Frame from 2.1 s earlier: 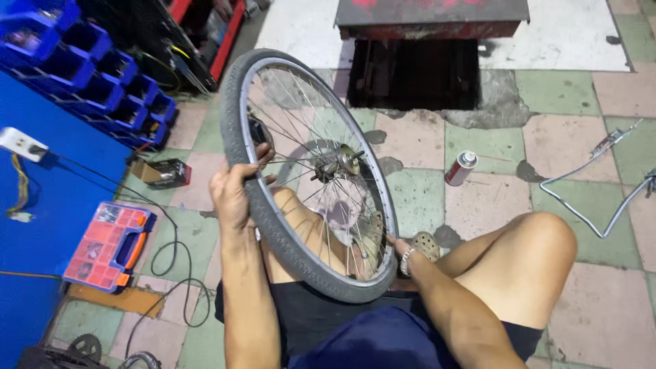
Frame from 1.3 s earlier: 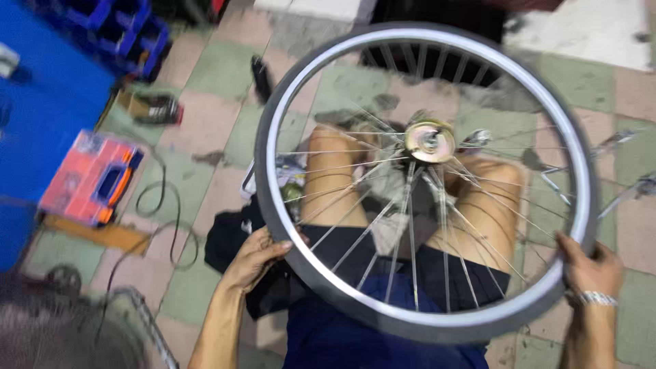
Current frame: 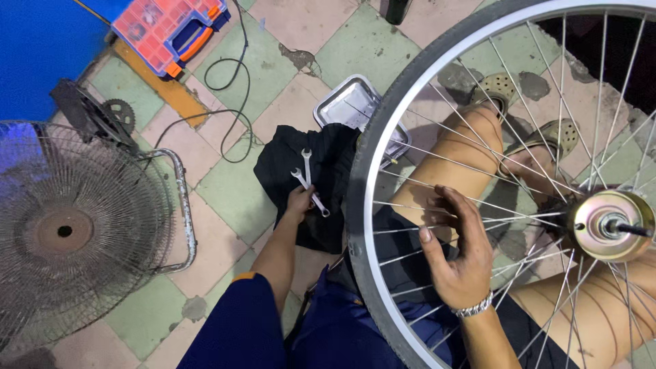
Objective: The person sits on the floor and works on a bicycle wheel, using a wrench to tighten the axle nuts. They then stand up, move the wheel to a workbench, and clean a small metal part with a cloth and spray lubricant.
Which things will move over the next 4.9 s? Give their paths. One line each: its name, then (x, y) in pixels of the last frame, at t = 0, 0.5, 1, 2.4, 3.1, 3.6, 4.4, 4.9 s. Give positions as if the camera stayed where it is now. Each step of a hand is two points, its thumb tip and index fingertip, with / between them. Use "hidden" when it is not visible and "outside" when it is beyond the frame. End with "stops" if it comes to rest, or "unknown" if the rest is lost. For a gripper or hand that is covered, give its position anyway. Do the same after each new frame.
bicycle wheel with grey tire: (579, 205) (572, 241) stops
short silver wrench: (310, 192) (379, 221) (558, 244) (581, 238) stops
long silver combination wrench: (309, 176) (426, 179) outside outside outside outside (549, 290) (601, 325)
left hand: (313, 186)/(315, 189) (391, 223)/(408, 219) (539, 260)/(533, 247) (586, 243)/(579, 225) (599, 247)/(587, 230) stops
right hand: (424, 228)/(447, 189) (436, 253)/(445, 214) outside outside outside outside (574, 267)/(539, 271) (602, 314)/(574, 315)

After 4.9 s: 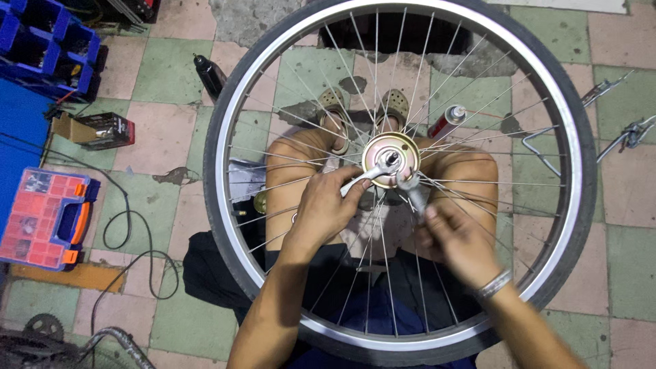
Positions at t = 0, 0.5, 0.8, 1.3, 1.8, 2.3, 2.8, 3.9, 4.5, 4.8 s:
short silver wrench: (359, 180) (358, 181) (358, 181) (353, 186) (352, 190) (352, 189) (349, 190) (450, 208) stops
long silver combination wrench: (430, 220) (441, 184) (436, 188) (440, 209) (423, 228) (400, 234) (381, 230) (456, 211) (453, 208) (452, 206)
left hand: (367, 183)/(363, 172) (368, 183)/(364, 174) (366, 182)/(362, 173) (345, 199)/(331, 196) (343, 200)/(329, 202) (343, 198)/(334, 196) (343, 202)/(331, 201) (389, 143)/(402, 132) (394, 147)/(406, 133) (394, 139)/(387, 129)
right hand: (428, 212)/(419, 225) (429, 181)/(436, 197) (424, 183)/(427, 200) (468, 221)/(465, 250) (443, 247)/(439, 273) (409, 262)/(397, 284) (384, 260)/(367, 279) (436, 210)/(436, 204) stops

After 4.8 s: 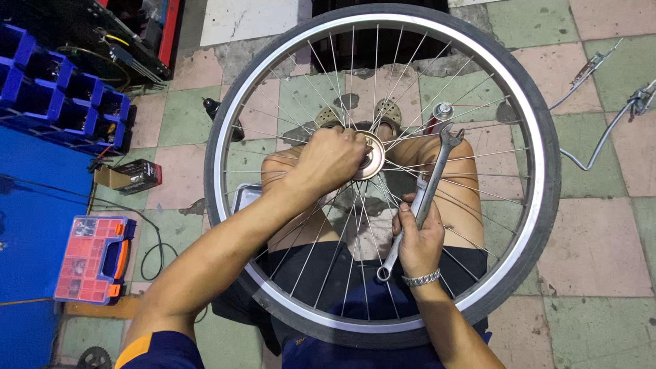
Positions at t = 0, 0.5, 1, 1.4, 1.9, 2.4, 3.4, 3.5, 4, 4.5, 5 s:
short silver wrench: (416, 204) (412, 203) (413, 203) (413, 202) (413, 203) (412, 203) (412, 202) (411, 202) (384, 225) (345, 199) (343, 189)
long silver combination wrench: (420, 204) (416, 205) (417, 205) (417, 204) (417, 205) (416, 204) (416, 205) (415, 205) (408, 196) (402, 196) (400, 208)
left hand: (358, 151)/(352, 144) (359, 155)/(352, 146) (358, 159)/(351, 148) (352, 155)/(354, 144) (354, 153)/(354, 144) (357, 156)/(360, 145) (348, 151)/(344, 143) (351, 152)/(350, 144) (377, 247)/(381, 247) (340, 222)/(346, 230) (334, 207)/(340, 212)
right hand: (402, 207)/(404, 201) (398, 207)/(399, 202) (399, 207)/(399, 202) (399, 207)/(400, 201) (398, 208)/(399, 201) (397, 208)/(398, 202) (396, 208)/(397, 203) (399, 207)/(397, 203) (403, 209)/(390, 212) (406, 209)/(388, 208) (405, 218)/(390, 219)

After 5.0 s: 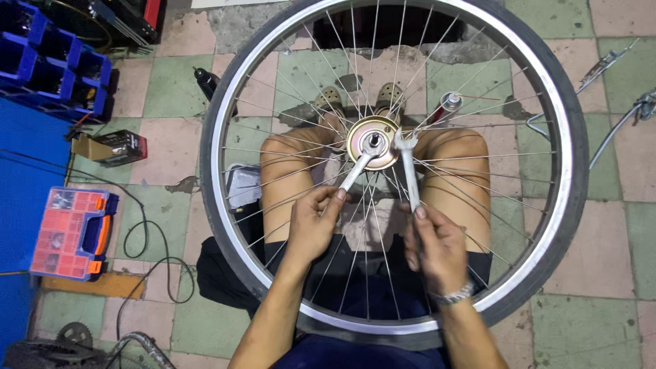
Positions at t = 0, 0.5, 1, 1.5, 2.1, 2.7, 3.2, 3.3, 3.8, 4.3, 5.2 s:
bicycle wheel with grey tire: (390, 162) (390, 162) (390, 162) (390, 162) (390, 162) (390, 162) (380, 158) (383, 158) (402, 155) stops
short silver wrench: (353, 175) (349, 176) (349, 176) (354, 184) (354, 194) (354, 201) (346, 189) (350, 185) (386, 230) (401, 208) (401, 209)
long silver combination wrench: (414, 200) (415, 196) (398, 198) (397, 211) (395, 223) (392, 239) (375, 220) (379, 212) (434, 175) stops
left hand: (343, 194)/(348, 199) (338, 195)/(343, 196) (338, 194)/(341, 194) (342, 205)/(345, 222) (340, 211)/(342, 229) (338, 217)/(338, 237) (338, 212)/(340, 226) (337, 206)/(336, 224) (381, 205)/(372, 207) (374, 127)/(373, 118) (373, 134)/(380, 118)
right hand: (420, 211)/(402, 211) (433, 208)/(418, 220) (405, 211)/(393, 222) (410, 217)/(402, 252) (404, 236)/(394, 267) (396, 258)/(387, 287) (380, 233)/(366, 259) (382, 225)/(368, 251) (418, 184)/(403, 198) (419, 181)/(409, 192) (415, 181)/(404, 191)

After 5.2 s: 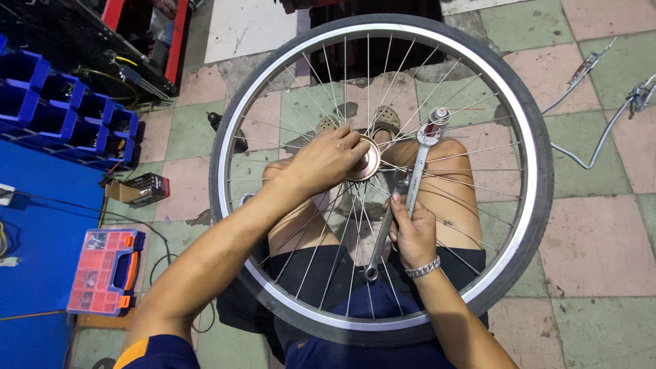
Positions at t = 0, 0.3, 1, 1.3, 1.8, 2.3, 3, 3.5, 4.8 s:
short silver wrench: (386, 225) (384, 225) (385, 226) (385, 227) (384, 227) (384, 226) (381, 227) (382, 227) (365, 213)
left hand: (353, 159)/(358, 145) (354, 152)/(348, 151) (352, 158)/(354, 145) (355, 154)/(346, 147) (349, 157)/(354, 145) (350, 159)/(351, 145) (346, 160)/(353, 150) (353, 161)/(354, 149) (356, 241)/(365, 246)

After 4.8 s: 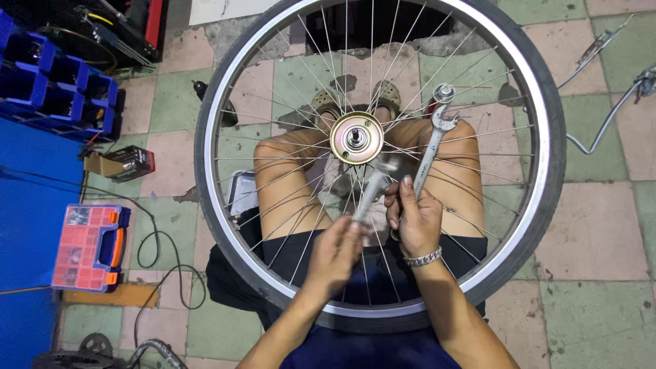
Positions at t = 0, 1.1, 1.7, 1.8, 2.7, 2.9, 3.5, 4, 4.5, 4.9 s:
short silver wrench: (369, 197) (356, 181) (356, 179) (355, 178) (349, 200) (339, 205) (328, 194) (325, 194) (331, 191) (329, 197)
long silver combination wrench: (422, 174) (389, 206) (409, 183) (408, 181) (393, 210) (384, 219) (359, 212) (347, 211) (345, 214) (359, 212)
left hand: (359, 227)/(369, 231) (353, 204)/(364, 211) (354, 205)/(366, 212) (353, 205)/(365, 212) (375, 232)/(382, 228) (339, 223)/(336, 215) (368, 277)/(291, 214) (359, 283)/(291, 222) (358, 282)/(299, 226) (349, 275)/(307, 220)
right hand: (407, 180)/(392, 194) (397, 205)/(373, 219) (412, 175)/(403, 195) (410, 177)/(405, 196) (425, 192)/(413, 186) (385, 224)/(367, 224) (343, 213)/(317, 202) (330, 203)/(307, 197) (327, 204)/(314, 203) (342, 200)/(319, 193)

